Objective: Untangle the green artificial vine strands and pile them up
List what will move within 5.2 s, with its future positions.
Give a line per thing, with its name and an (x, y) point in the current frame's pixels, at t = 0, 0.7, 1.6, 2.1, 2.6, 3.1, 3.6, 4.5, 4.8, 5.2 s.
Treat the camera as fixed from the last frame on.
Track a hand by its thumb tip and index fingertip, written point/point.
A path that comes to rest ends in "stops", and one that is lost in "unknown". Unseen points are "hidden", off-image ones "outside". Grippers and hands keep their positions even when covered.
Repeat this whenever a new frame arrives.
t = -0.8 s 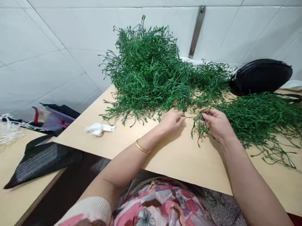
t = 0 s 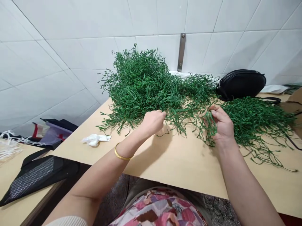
small bunch of green artificial vine strands: (208, 125) (188, 128) (181, 129) (180, 134) (180, 137) (177, 137) (176, 138) (183, 136) (181, 134) (178, 137)
left hand: (161, 119)/(162, 121) (185, 132)/(180, 124) (181, 125)/(180, 128) (177, 129)/(176, 128) (175, 130)/(178, 134) (178, 132)/(177, 133) (178, 132)/(178, 133) (176, 125)/(172, 126) (178, 129)/(178, 130) (178, 130)/(180, 131)
right hand: (210, 112)/(210, 109) (186, 120)/(188, 119) (182, 126)/(182, 123) (178, 131)/(180, 129) (181, 135)/(184, 137) (176, 129)/(181, 129) (175, 129)/(181, 131) (198, 114)/(200, 117) (185, 118)/(182, 120) (176, 131)/(175, 127)

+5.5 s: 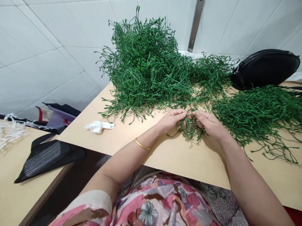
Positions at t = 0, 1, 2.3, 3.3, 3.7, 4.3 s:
small bunch of green artificial vine strands: (190, 127) (183, 116) (191, 117) (197, 117) (206, 117) (204, 118)
left hand: (190, 115)/(187, 121) (176, 113)/(176, 116) (192, 89)/(190, 99) (195, 112)/(193, 112) (170, 98)/(174, 99) (198, 116)/(200, 116)
right hand: (194, 113)/(191, 122) (190, 137)/(196, 152) (208, 98)/(204, 102) (206, 108)/(203, 106) (205, 107)/(207, 108) (200, 109)/(204, 110)

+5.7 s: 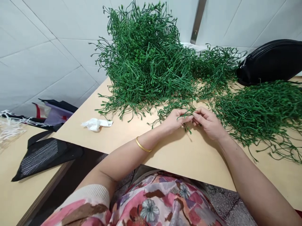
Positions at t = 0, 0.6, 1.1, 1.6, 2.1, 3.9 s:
small bunch of green artificial vine strands: (187, 120) (187, 122) (188, 128) (188, 119) (178, 116) (171, 123)
left hand: (201, 120)/(194, 122) (197, 116)/(192, 122) (204, 124)/(190, 130) (194, 107)/(195, 111) (181, 108)/(180, 109) (195, 119)/(190, 121)
right hand: (192, 114)/(194, 118) (192, 119)/(190, 123) (203, 125)/(208, 135) (194, 116)/(198, 125) (179, 141)/(186, 149) (198, 117)/(195, 119)

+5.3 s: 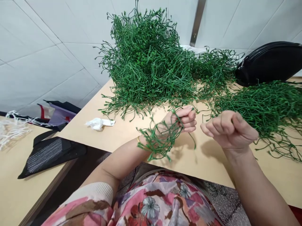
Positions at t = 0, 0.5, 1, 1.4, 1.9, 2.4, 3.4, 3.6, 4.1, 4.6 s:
small bunch of green artificial vine strands: (161, 137) (171, 127) (169, 124) (165, 119) (177, 110) (186, 114) (187, 114) (187, 114) (191, 118) (190, 116)
left hand: (195, 110)/(190, 120) (186, 105)/(192, 106) (182, 102)/(193, 104) (179, 101)/(193, 103) (186, 107)/(192, 114) (192, 114)/(185, 113) (190, 112)/(184, 111) (189, 113)/(184, 112) (194, 115)/(187, 114) (193, 115)/(187, 114)
right hand: (231, 112)/(228, 132) (230, 103)/(229, 101) (220, 103)/(216, 108) (204, 120)/(199, 115) (194, 113)/(194, 120) (194, 116)/(191, 121) unknown

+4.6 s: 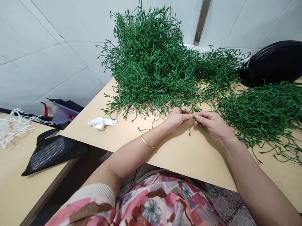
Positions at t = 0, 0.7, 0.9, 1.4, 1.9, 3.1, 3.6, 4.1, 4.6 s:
small bunch of green artificial vine strands: (193, 117) (185, 109) (189, 111) (189, 110) (182, 110) (189, 109) (192, 118) (197, 117) (197, 117)
left hand: (195, 116)/(189, 115) (188, 105)/(181, 108) (191, 109)/(185, 112) (194, 111)/(187, 116) (197, 115)/(188, 118) (195, 110)/(192, 113) (204, 128)/(202, 129) (201, 123)/(200, 125) (200, 120)/(196, 119)
right hand: (193, 116)/(195, 120) (185, 134)/(187, 143) (200, 114)/(199, 119) (190, 120)/(190, 126) (212, 120)/(211, 122) (205, 117)/(202, 118) (205, 112)/(203, 112) (206, 114)/(207, 115) (202, 119)/(201, 118)

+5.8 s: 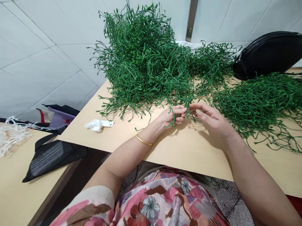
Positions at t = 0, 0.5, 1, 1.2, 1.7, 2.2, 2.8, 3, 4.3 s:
left hand: (190, 110)/(182, 111) (188, 108)/(182, 109) (186, 107)/(182, 109) (185, 107)/(182, 110) (183, 109)/(180, 111) (183, 104)/(178, 107) (190, 105)/(183, 109) (190, 107)/(182, 111) (186, 103)/(179, 106)
right hand: (196, 112)/(190, 108) (194, 113)/(192, 113) (200, 111)/(195, 112) (189, 119)/(187, 119) (193, 114)/(190, 109) (189, 116)/(187, 114) (187, 113)/(188, 120) (186, 114)/(190, 122) (184, 113)/(183, 112)

